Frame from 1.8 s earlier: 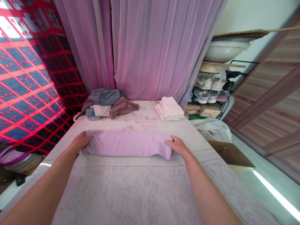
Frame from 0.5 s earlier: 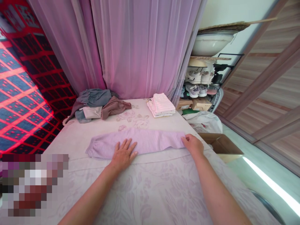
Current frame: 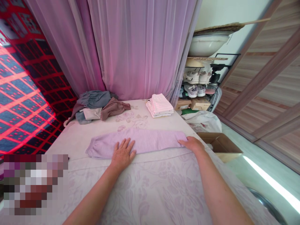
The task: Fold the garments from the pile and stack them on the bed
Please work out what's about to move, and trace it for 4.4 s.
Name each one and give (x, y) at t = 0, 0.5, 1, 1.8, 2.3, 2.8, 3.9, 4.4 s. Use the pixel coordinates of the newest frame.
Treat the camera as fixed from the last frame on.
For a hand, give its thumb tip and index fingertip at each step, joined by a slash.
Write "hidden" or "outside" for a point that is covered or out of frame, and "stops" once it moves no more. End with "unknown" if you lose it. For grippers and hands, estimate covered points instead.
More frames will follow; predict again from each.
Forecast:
lilac pants: (138, 141) (139, 142) (126, 143) (124, 143) (124, 143) hidden (129, 137) (128, 136)
left hand: (134, 151)/(134, 142) (135, 151)/(134, 142) (130, 149)/(132, 144) (130, 150)/(134, 141) (140, 137)/(138, 135) unknown
right hand: (178, 140)/(184, 142) (182, 135)/(186, 132) (139, 140)/(139, 135) (157, 142)/(156, 139) (158, 148)/(158, 142) (157, 154)/(157, 145) (142, 140)/(143, 134) (143, 138)/(143, 132)

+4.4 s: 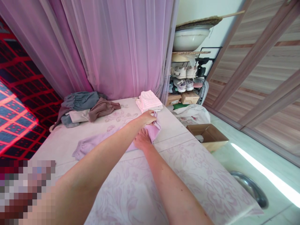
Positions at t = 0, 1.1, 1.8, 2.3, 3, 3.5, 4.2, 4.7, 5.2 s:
lilac pants: (117, 135) (111, 143) (108, 144) (112, 144) (94, 140) (96, 146) (99, 144) (105, 116) (119, 137)
left hand: (159, 120)/(158, 114) (125, 139)/(121, 132) (122, 143)/(124, 135) (131, 146)/(129, 137) (96, 128)/(108, 134) (86, 145)/(86, 142) (91, 147)/(89, 146) (101, 142)/(100, 140) (104, 145)/(105, 141)
right hand: (133, 136)/(134, 130) (145, 143)/(144, 138) (132, 142)/(134, 134) (144, 139)/(148, 137) (98, 143)/(99, 140) (116, 143)/(117, 142) (113, 144)/(116, 143) (116, 112)/(113, 106) (132, 150)/(128, 147)

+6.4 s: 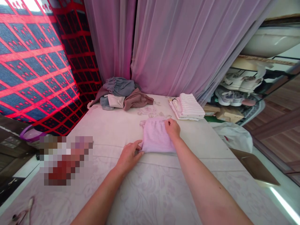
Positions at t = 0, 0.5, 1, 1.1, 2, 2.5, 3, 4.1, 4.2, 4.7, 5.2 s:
lilac pants: (157, 136) (155, 136) (156, 137) (156, 135) (156, 135) (156, 135) (156, 135) (159, 133) (161, 131) (187, 122) (196, 89)
left hand: (141, 153)/(143, 142) (142, 149)/(143, 142) (140, 148)/(142, 141) (140, 148)/(144, 143) (147, 153)/(149, 143) (146, 145)/(147, 140) (146, 148)/(146, 141) (154, 134)/(151, 133) (155, 131)/(153, 131) (134, 134)/(134, 130) (133, 135)/(133, 132)
right hand: (166, 121)/(165, 124) (158, 125)/(157, 118) (148, 130)/(148, 124) (149, 129)/(149, 123) (158, 139)/(157, 132) (168, 140)/(167, 135) (168, 140)/(167, 135) (161, 151)/(157, 137) (164, 146)/(158, 135) (192, 111)/(189, 112) (200, 99)/(194, 95)

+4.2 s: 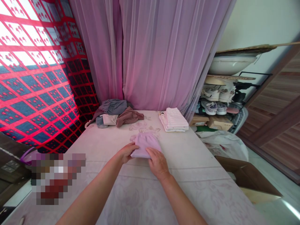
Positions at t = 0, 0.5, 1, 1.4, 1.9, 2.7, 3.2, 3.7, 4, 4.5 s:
lilac pants: (147, 145) (166, 134) (176, 105) (175, 113) (175, 114) (175, 114) stops
left hand: (141, 145)/(141, 145) (124, 149)/(125, 145) (124, 150)/(125, 148) (124, 150)/(125, 148) (124, 150)/(125, 148) stops
right hand: (151, 159)/(144, 148) (169, 125)/(168, 126) (181, 113)/(177, 110) (180, 119)/(174, 114) (181, 122)/(174, 117) (171, 119)/(173, 115) (164, 129)/(161, 126) (151, 146)/(147, 144) (149, 149)/(144, 147) (150, 146)/(148, 145)

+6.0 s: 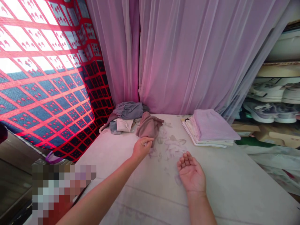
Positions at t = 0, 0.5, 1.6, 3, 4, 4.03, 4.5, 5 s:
dusty brown garment: (149, 127) (158, 139) (158, 139) (158, 139) (158, 139) (158, 139) (158, 139) hidden
small off-white garment: (124, 125) (125, 125) (140, 132) (151, 159) (151, 159) (151, 159) (151, 159) hidden
blue-gray ruffled garment: (129, 111) (129, 111) (129, 111) (141, 133) (144, 153) stops
dark gray pants with cream cuffs: (112, 117) (112, 117) (112, 117) (131, 119) (145, 132) stops
pale pink long garment: hidden hidden hidden hidden (133, 119) (134, 119) (144, 96) (165, 133)
left hand: (150, 142)/(153, 140) (129, 134)/(127, 129) (145, 145)/(142, 149) (134, 132)/(130, 123) (129, 129)/(127, 126) (129, 129)/(127, 128) (145, 77)/(145, 77) (188, 159)/(190, 160)
right hand: (190, 158)/(188, 153) (191, 158)/(188, 153) (188, 157)/(186, 153) (177, 157)/(176, 150) (164, 160)/(169, 148) (165, 159)/(169, 148) (167, 158)/(172, 148) (180, 160)/(187, 146)

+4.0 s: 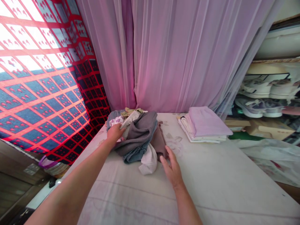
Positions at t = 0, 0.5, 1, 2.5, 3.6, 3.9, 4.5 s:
dark gray pants with cream cuffs: (138, 133) (138, 133) (138, 133) (128, 144) (131, 127) (136, 127) (129, 131)
pale pink long garment: (130, 119) (139, 96) (162, 132) (180, 140) (168, 149) (173, 150) (171, 148)
left hand: (125, 129)/(123, 128) (139, 77)/(140, 77) (184, 157)/(185, 158) (163, 155)/(167, 146) (129, 129)/(131, 123) (135, 130)/(139, 122) (133, 128)/(139, 123)
right hand: (161, 158)/(165, 147) (164, 156)/(168, 146) (177, 158)/(183, 144) (212, 160)/(212, 153) (198, 157)/(202, 155) (206, 158)/(238, 156) (192, 143)/(188, 140)

